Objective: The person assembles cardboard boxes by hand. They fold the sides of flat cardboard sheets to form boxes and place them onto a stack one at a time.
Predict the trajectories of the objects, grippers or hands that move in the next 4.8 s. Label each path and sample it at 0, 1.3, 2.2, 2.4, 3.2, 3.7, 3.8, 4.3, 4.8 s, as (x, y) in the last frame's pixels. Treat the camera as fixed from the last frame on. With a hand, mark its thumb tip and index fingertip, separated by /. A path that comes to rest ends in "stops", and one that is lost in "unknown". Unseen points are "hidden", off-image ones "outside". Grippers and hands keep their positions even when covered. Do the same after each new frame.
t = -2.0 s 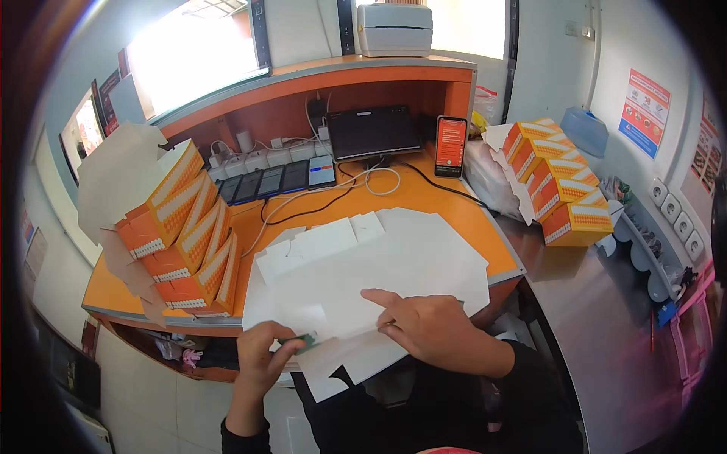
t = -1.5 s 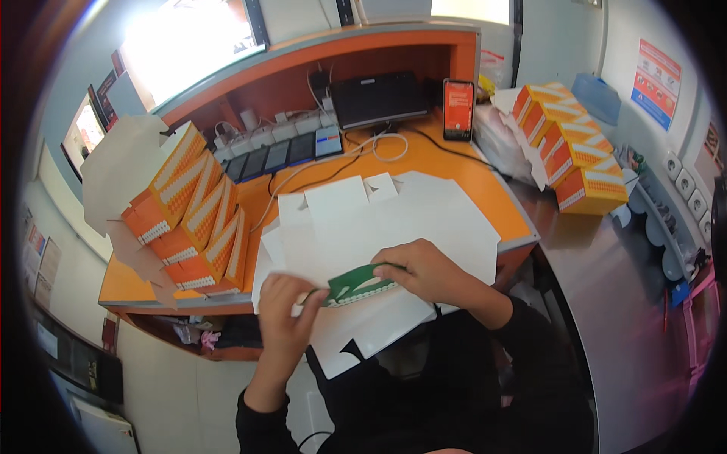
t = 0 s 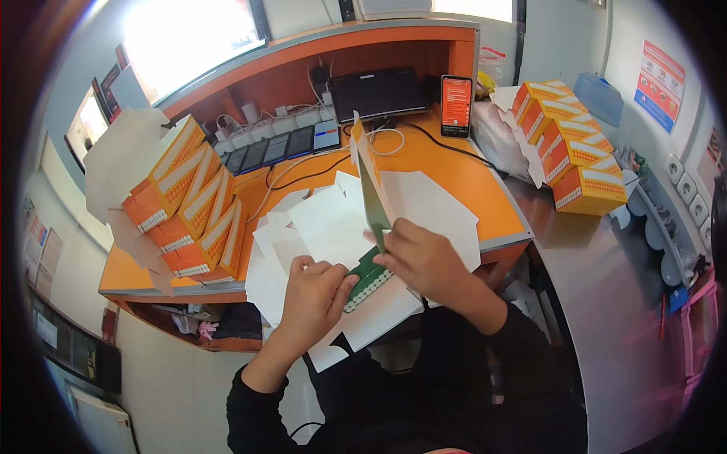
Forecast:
orange and green cardboard box: (358, 244) (370, 250) (370, 226) (368, 224) (401, 191) (196, 75) (147, 98) (140, 162) (150, 155)
orange and green cardboard box: hidden hidden hidden hidden (333, 259) (333, 259) (333, 259) (333, 259) (357, 243)
left hand: (356, 280)/(344, 286) (345, 341)/(361, 307) (364, 290)/(366, 284) (359, 282)/(359, 274) (399, 348)/(386, 313) (279, 273)/(231, 226) (241, 238)/(187, 208) (232, 233)/(181, 205) (346, 345)/(337, 319)
right hand: (381, 258)/(381, 246) (392, 333)/(382, 291) (391, 274)/(391, 275) (402, 278)/(397, 266) (418, 251)/(403, 236) (224, 116)/(204, 99) (157, 120)/(139, 109) (133, 166)/(124, 140) (393, 325)/(372, 291)

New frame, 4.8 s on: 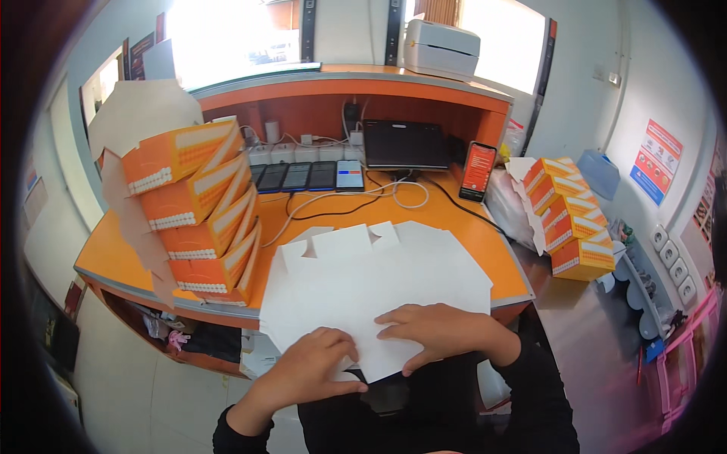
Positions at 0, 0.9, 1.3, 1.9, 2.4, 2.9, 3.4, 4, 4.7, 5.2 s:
orange and green cardboard box: (375, 289) (389, 292) (397, 284) (386, 279) (439, 257) (369, 287) (363, 295) (383, 289) (384, 276) (387, 273)
left hand: (364, 387)/(356, 361) (379, 348)/(379, 344) (367, 324)/(358, 325) (378, 335)/(368, 336) (316, 334)/(287, 284) (315, 315)/(311, 299) (364, 395)/(337, 335) (342, 352)/(351, 338) (369, 344)/(369, 342) (347, 307)/(344, 310)
right hand: (409, 370)/(388, 337) (399, 340)/(395, 333) (406, 357)/(409, 355) (398, 333)/(405, 324) (533, 270)/(498, 292) (429, 312)/(425, 291) (392, 387)/(391, 349) (436, 338)/(429, 334) (394, 330)/(394, 328) (438, 337)/(440, 328)

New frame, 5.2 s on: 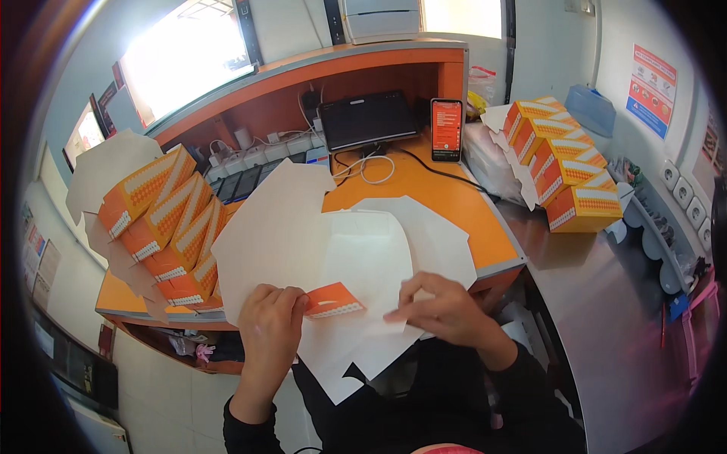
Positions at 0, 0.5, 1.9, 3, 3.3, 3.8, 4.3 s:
orange and green cardboard box: (341, 259) (336, 256) (134, 179) stops
orange and green cardboard box: hidden (257, 296) (350, 284) (373, 277) (384, 269) (382, 266) (361, 267)
left hand: (304, 299)/(301, 302) (345, 330)/(349, 310) (331, 370)/(336, 353) (364, 344)/(360, 342) (365, 328)/(359, 328) (362, 333)/(352, 340) (378, 333)/(366, 327)
right hand: (397, 322)/(397, 312) (379, 316)/(366, 304) (391, 380)/(358, 348) (383, 333)/(381, 328) (377, 391)/(383, 382) (412, 297)/(416, 276) (393, 321)/(395, 309)

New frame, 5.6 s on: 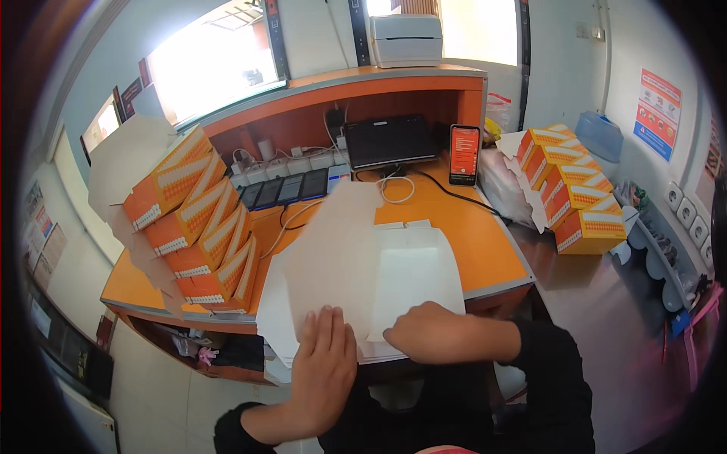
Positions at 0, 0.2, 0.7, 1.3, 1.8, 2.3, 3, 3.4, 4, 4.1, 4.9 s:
orange and green cardboard box: (381, 284) (369, 280) (372, 281) (370, 277) (376, 249) (150, 111) (155, 172) stops
pile of flat white cardboard sheets: (358, 306) (358, 306) (358, 306) (358, 306) (358, 306) (358, 306) (335, 295) (351, 293) (367, 299) stops
left hand: (351, 362)/(359, 340) (344, 346)/(344, 342) (371, 348)/(374, 339) (355, 326)/(359, 320) (341, 346)/(341, 326) (200, 224)/(156, 200) (345, 378)/(339, 345) (352, 371)/(348, 329) (371, 373)/(357, 318) (370, 371)/(356, 315) (368, 370)/(366, 310)
right hand: (410, 347)/(410, 343) (413, 332)/(413, 327) (408, 333)/(406, 330) (437, 333)/(438, 327) (394, 301)/(385, 291) (143, 140)/(135, 127) (371, 365)/(349, 323) (391, 348)/(371, 326) (489, 186)/(494, 170) (502, 168)/(506, 151) (481, 177)/(483, 170)

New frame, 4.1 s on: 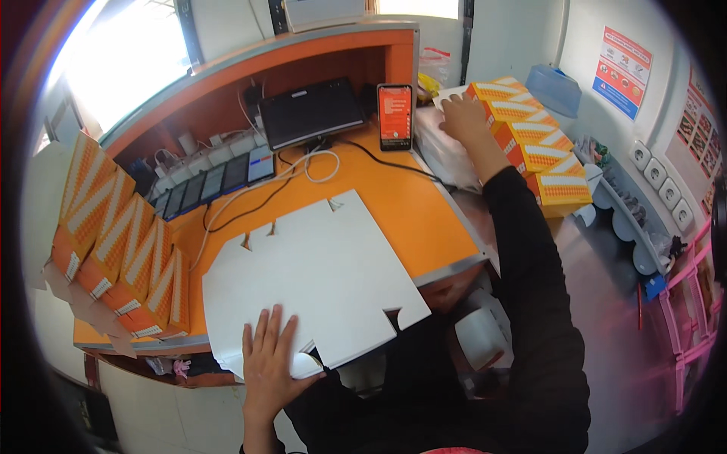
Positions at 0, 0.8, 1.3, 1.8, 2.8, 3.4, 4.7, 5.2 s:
orange and green cardboard box: (104, 244) (104, 244) (104, 244) (104, 244) (104, 244) (126, 126) (236, 247) (195, 131)
orange and green cardboard box: (74, 204) (74, 204) (79, 219) (212, 211) (296, 246) (242, 272) stops
left hand: (322, 375)/(293, 321) (320, 373)/(301, 314) (106, 271)/(55, 258) (225, 339)/(170, 297) (151, 218)/(124, 189) (95, 138)/(96, 129) (172, 205)/(195, 186) (243, 261)/(232, 238)
right hand: (441, 129)/(445, 110) (414, 144)/(416, 136) (84, 153)/(81, 157) (244, 274)/(219, 268) (347, 289)/(333, 291) (257, 100)/(199, 84) (303, 300)/(286, 308) (305, 174)/(234, 170)

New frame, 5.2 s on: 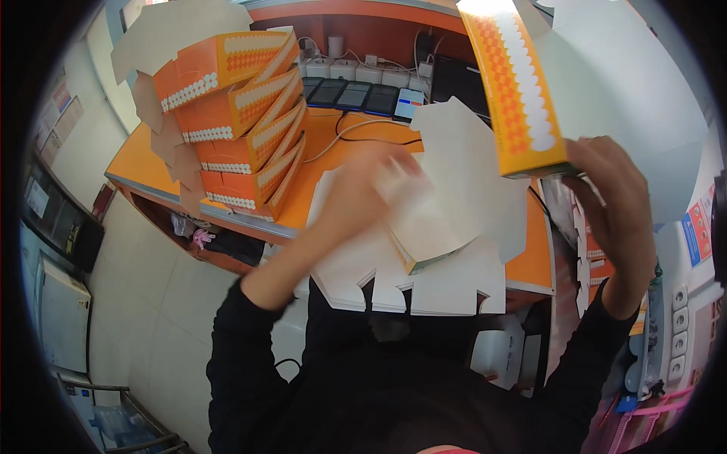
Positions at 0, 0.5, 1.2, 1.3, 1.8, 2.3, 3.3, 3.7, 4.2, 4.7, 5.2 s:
orange and green cardboard box: (216, 62) (216, 62) (216, 62) (216, 62) (216, 62) (216, 62) (216, 62) (221, 44) (381, 13) (453, 87) (435, 181)
orange and green cardboard box: (534, 96) (429, 196) (426, 194) (432, 194) (420, 203) (417, 203) (417, 204) (438, 213) (438, 213) (438, 213) (401, 249)
orange and green cardboard box: (443, 204) (387, 231) (385, 249) (388, 246) (388, 266) (403, 266) (383, 269) (414, 256) stops
left hand: (416, 189)/(407, 162) (435, 279)/(441, 260) (441, 272)/(448, 259) (433, 275)/(443, 261) (388, 273)/(387, 235) (386, 264)/(391, 256) (413, 124)/(396, 115) (203, 51)/(191, 37) (309, 107)/(215, 29) (423, 231)/(438, 175) (442, 273)/(450, 249)
right hand: (559, 182)/(543, 149) (467, 243)/(434, 216) (456, 236)/(453, 231) (459, 239)/(456, 233) (415, 257)/(422, 236) (414, 251)/(428, 243) (404, 268)/(406, 251) (413, 228)/(393, 192) (408, 78)/(407, 43) (497, 168)/(485, 114) (450, 226)/(444, 202)

